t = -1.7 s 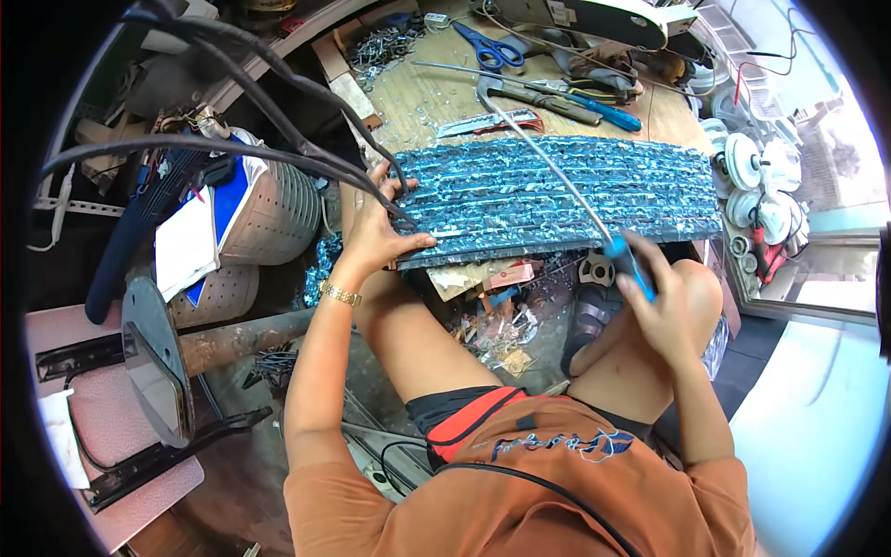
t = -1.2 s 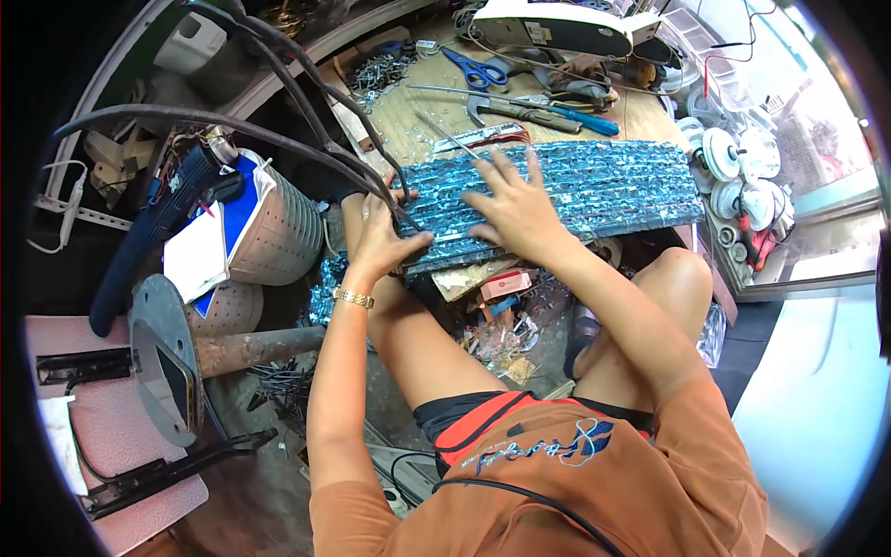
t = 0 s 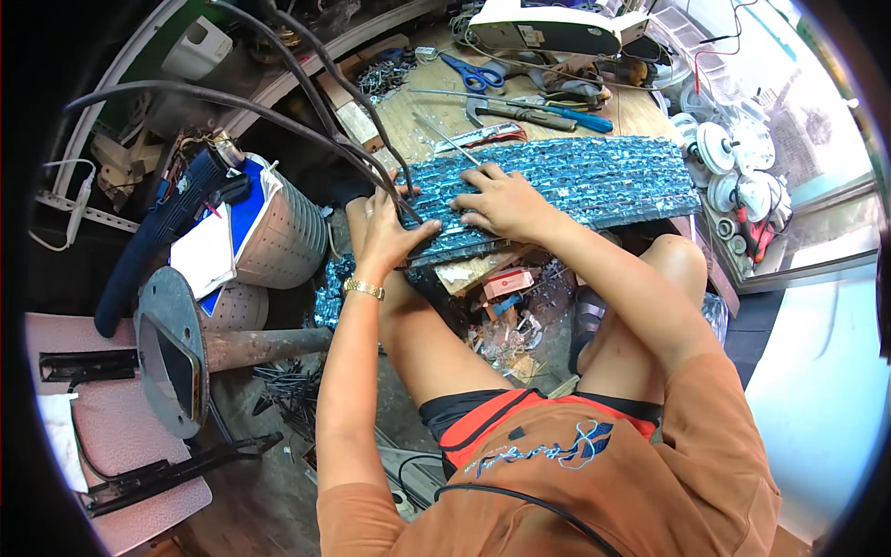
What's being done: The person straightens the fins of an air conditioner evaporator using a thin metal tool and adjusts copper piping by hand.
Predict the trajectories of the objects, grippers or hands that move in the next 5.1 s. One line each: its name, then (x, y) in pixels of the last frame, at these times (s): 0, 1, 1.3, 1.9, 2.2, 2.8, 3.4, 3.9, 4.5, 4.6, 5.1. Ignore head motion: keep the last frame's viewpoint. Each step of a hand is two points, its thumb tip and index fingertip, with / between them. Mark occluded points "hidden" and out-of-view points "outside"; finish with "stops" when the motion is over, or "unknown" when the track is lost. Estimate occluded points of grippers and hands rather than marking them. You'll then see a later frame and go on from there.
long screwdriver with blue and black handle: (473, 160) (477, 160) (480, 162) (478, 159) (476, 156) (468, 151) (650, 266) (655, 235) (622, 274) (624, 273) (581, 293)
left hand: (442, 231)/(413, 191) (443, 236)/(414, 195) (439, 235)/(409, 187) (434, 240)/(410, 190) (429, 229)/(412, 192) (394, 214)/(383, 173) (548, 230)/(560, 156) (548, 234)/(564, 164) (558, 208)/(560, 160) (557, 194)/(558, 157) (553, 163)/(563, 141)
right hand: (465, 226)/(457, 205) (453, 237)/(455, 202) (450, 233)/(453, 204) (446, 234)/(449, 197) (451, 225)/(455, 189) (485, 193)/(494, 165) (698, 317)/(689, 281) (700, 272)/(683, 241) (658, 338)/(658, 294) (656, 332)/(662, 291) (609, 348)/(610, 318)

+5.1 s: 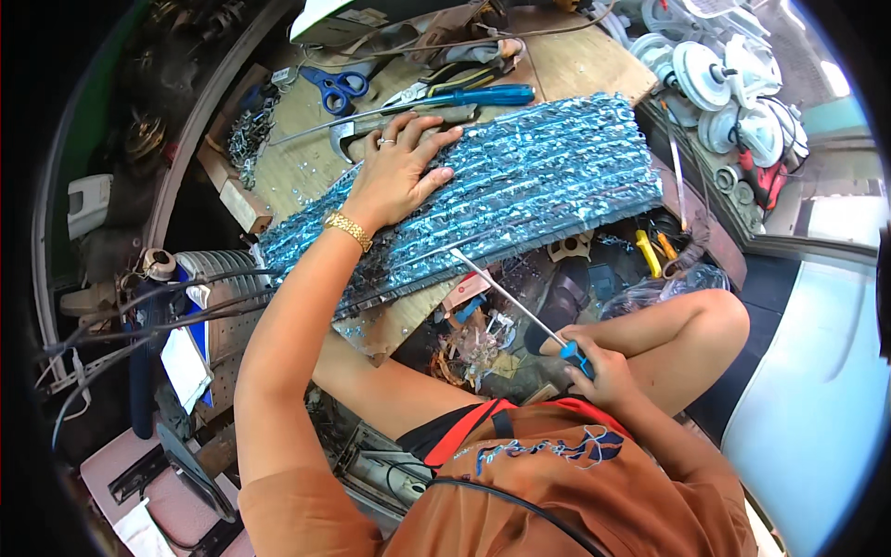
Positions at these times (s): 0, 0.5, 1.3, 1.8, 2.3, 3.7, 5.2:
blue finned evaporator coil with pipes: (462, 202) (475, 193) (480, 193) (483, 194) (474, 201) (466, 196) (468, 188)
long screwdriver with blue and black handle: (526, 312) (502, 285) (653, 274) (659, 249) (656, 273) (620, 285) (685, 231)
left hand: (448, 174)/(457, 135) (446, 168)/(459, 130) (451, 171)/(460, 131) (462, 174)/(469, 133) (450, 175)/(457, 134) (448, 169)/(451, 127) (437, 171)/(440, 128)
right hand: (563, 374)/(564, 338) (529, 320)/(536, 302) (714, 320)/(703, 307) (726, 288)/(724, 269) (725, 344)/(708, 312) (640, 376)/(633, 330) (734, 287)/(720, 251)

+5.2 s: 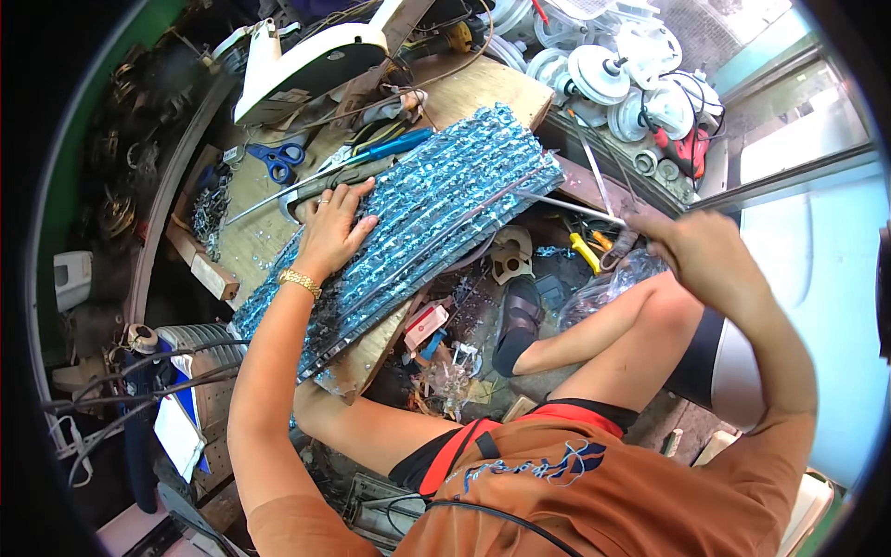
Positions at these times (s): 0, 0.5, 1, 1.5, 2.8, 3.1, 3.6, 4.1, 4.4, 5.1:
blue finned evaporator coil with pipes: (404, 230) (403, 227) (353, 267) (376, 245) (381, 238) (383, 234) (372, 238) (378, 240) (383, 232) (367, 225)
long screwdriver with blue and black handle: (596, 214) (533, 245) (590, 248) (352, 432) (356, 372) (325, 431) (241, 480) (348, 392) (340, 401) (329, 418)
left hand: (375, 221)/(372, 182) (379, 215)/(376, 179) (307, 330)/(299, 310) (235, 302)/(228, 290) (246, 303)/(224, 292) (249, 307)/(224, 297) (250, 307)/(226, 299) (250, 307)/(230, 298) (247, 304)/(227, 294) (231, 307)/(216, 300)
right hand: (657, 248)/(634, 222) (541, 291)/(548, 261) (633, 302)/(635, 284) (487, 390)/(451, 361) (440, 367)/(415, 348) (432, 389)/(400, 370) (344, 398)/(336, 373) (460, 385)/(407, 359) (434, 372)/(399, 360) (421, 357)/(386, 342)

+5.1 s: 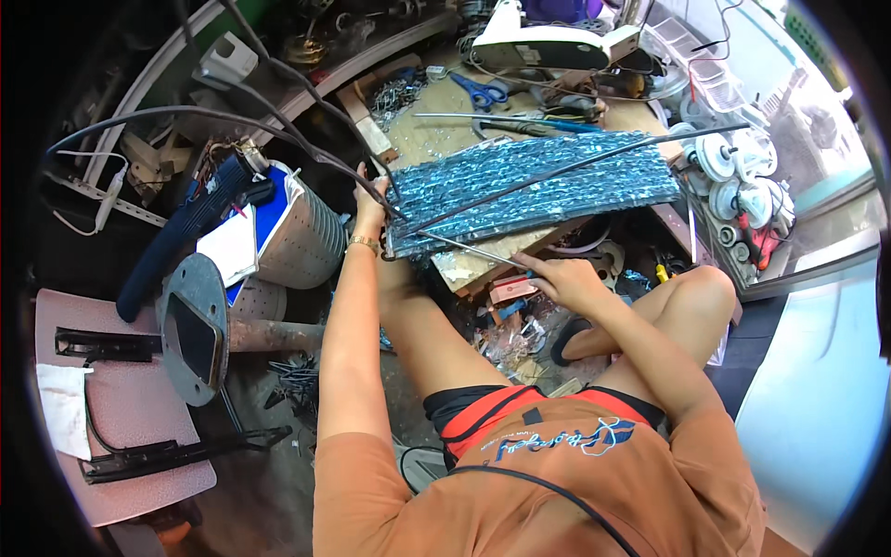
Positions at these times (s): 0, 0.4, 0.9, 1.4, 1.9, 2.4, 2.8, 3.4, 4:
blue finned evaporator coil with pipes: (532, 185) (552, 190) (562, 181) (557, 187) (547, 195) (545, 191) (535, 203) (515, 213) (510, 213)
long screwdriver with blue and black handle: (490, 256) (590, 179) (575, 196) (575, 196) (575, 196) (574, 193) (579, 162) (525, 113) (477, 118)
left hand: (395, 175)/(380, 164) (481, 217)/(460, 193) (512, 175)/(507, 175) (387, 156)/(399, 184) (418, 220)/(378, 210) (414, 212)/(395, 193) (392, 211)/(382, 187) (383, 222)/(375, 193) (394, 202)/(381, 177)
right hand: (548, 283)/(531, 255) (610, 221)/(614, 198) (498, 216)/(498, 186) (495, 214)/(493, 183) (563, 211)/(569, 183) (578, 227)/(578, 196) (606, 196)/(598, 174) (544, 139)/(536, 130) (522, 118)/(516, 112)

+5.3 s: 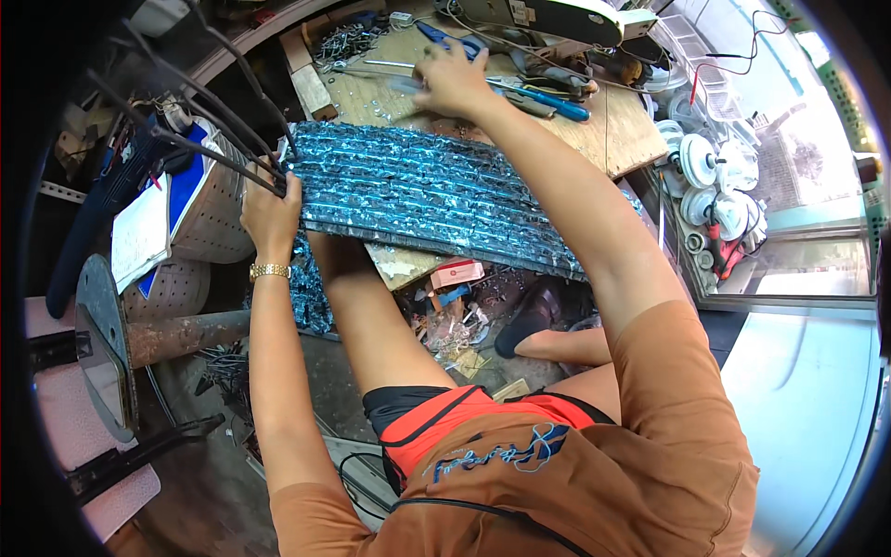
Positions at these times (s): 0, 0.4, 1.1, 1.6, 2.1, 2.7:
red and silver utility knife: (448, 106) (513, 98) (561, 246) (545, 237) hidden hidden
left hand: (290, 173)/(278, 156) (280, 177)/(250, 166) (422, 163)/(421, 131) stops
right hand: (415, 98)/(417, 76) (497, 98)/(507, 79) (469, 236)/(471, 228) (455, 233)/(453, 225) (462, 235)/(461, 227) (468, 239)/(474, 228)

